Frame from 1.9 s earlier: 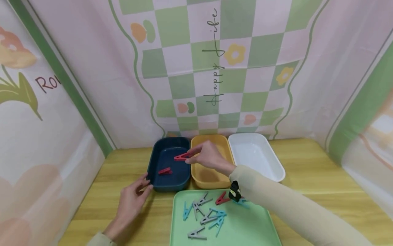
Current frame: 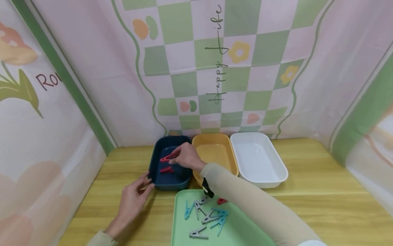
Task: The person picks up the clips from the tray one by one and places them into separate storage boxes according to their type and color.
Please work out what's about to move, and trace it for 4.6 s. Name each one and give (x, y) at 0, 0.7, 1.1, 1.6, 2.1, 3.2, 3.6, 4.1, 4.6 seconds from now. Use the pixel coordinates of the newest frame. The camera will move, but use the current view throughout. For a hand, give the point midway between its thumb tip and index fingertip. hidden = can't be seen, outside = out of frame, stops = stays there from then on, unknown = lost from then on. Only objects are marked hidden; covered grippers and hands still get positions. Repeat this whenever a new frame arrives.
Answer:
right hand: (179, 158) (177, 158) (178, 158) (178, 161) (178, 158) (202, 174) (213, 181) (224, 188) (228, 192)

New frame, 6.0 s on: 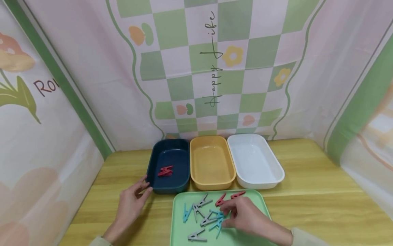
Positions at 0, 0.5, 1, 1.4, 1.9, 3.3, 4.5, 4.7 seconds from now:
light blue clothespin: (219, 226) (218, 226) (219, 227) (220, 229) (221, 230) (225, 230) (228, 218) (227, 215)
right hand: (228, 218) (229, 224) (229, 226) (233, 227) (234, 227) (235, 229) (239, 217) (239, 214)

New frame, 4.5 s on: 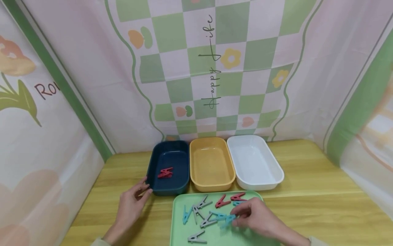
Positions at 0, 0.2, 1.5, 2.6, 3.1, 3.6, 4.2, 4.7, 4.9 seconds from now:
light blue clothespin: (227, 219) (227, 216) (226, 186) (216, 165) (209, 161) (207, 158) (205, 160) stops
right hand: (239, 218) (239, 215) (239, 186) (228, 165) (221, 161) (218, 158) (216, 160) (214, 163) (214, 163)

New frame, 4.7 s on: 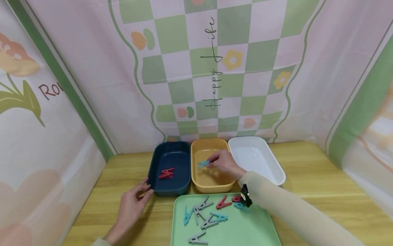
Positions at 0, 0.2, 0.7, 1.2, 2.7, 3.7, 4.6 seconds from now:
right hand: (215, 164) (215, 164) (215, 165) (215, 166) (221, 179) (235, 204) (237, 213)

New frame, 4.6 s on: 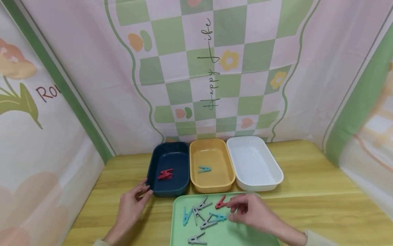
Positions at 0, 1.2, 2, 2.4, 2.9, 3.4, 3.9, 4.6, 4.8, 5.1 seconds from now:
light blue clothespin: (218, 218) (218, 218) (218, 218) (223, 215) (221, 213) (219, 210) stops
right hand: (235, 212) (225, 221) (224, 224) (229, 219) (223, 227) (225, 226) (221, 226) (221, 229) stops

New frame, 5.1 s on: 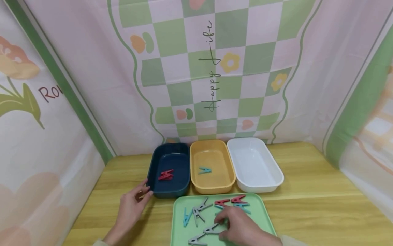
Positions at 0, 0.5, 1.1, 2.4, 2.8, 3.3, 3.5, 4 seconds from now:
gray clothespin: (211, 230) (212, 231) (216, 232) (223, 207) (227, 193) (237, 177) (240, 173) (245, 165)
right hand: (223, 230) (225, 231) (228, 228) (238, 205) (243, 193) (253, 177) (256, 172) (260, 164)

